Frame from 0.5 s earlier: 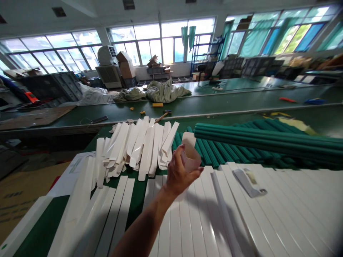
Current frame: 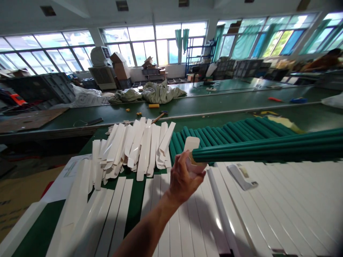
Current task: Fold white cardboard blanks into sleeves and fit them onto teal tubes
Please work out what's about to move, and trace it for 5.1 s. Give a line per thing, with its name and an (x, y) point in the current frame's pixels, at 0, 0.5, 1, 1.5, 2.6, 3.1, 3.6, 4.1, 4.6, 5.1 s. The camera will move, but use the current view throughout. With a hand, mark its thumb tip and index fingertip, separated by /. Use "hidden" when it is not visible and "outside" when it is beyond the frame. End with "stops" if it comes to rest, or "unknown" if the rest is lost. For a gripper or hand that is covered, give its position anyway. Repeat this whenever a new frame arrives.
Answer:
white cardboard sleeve: (192, 166) (200, 172) (198, 163) (199, 169) (195, 169) (194, 173) (198, 168) (199, 171) (200, 172) (193, 169)
left hand: (201, 170)/(186, 151) (216, 176)/(192, 153) (213, 167)/(190, 146) (199, 155)/(201, 150) (200, 159)/(207, 151) (197, 160)/(206, 151) (193, 162)/(205, 151) (196, 165)/(209, 153) (196, 164)/(208, 153) (195, 159)/(200, 147)

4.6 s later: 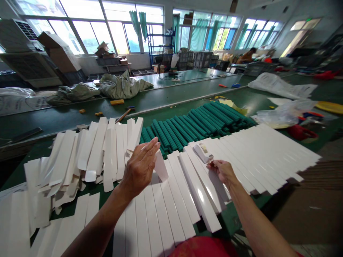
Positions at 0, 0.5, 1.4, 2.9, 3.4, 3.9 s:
white cardboard sleeve: (160, 165) (139, 169) (143, 161) (99, 253) (97, 231) (97, 231)
left hand: (156, 158)/(164, 144) (154, 153)/(157, 140) (158, 152)/(144, 131) (114, 197)/(108, 201) (93, 231)/(88, 219) (125, 157)/(133, 146)
right hand: (210, 159)/(214, 162) (203, 163)/(209, 165) (155, 145)/(165, 140) (153, 189)/(156, 191) (152, 161)/(156, 158) (145, 155)/(150, 158)

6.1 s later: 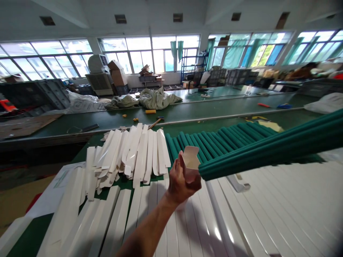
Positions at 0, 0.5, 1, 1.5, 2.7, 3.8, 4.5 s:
white cardboard sleeve: (189, 173) (196, 179) (193, 172) (195, 172) (192, 178) (192, 184) (194, 185)
left hand: (198, 174)/(184, 154) (201, 183)/(187, 162) (200, 170)/(184, 155) (202, 176)/(191, 157) (195, 169)/(197, 154) (196, 175)/(202, 161) (194, 176)/(203, 162)

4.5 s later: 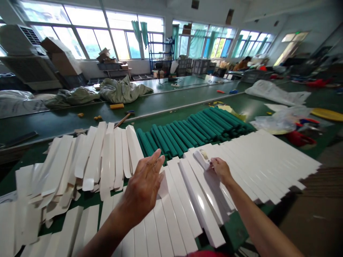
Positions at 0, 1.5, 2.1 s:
white cardboard sleeve: (162, 184) (159, 178) (160, 166)
left hand: (160, 175)/(167, 158) (163, 168)/(164, 151) (165, 165)/(154, 146)

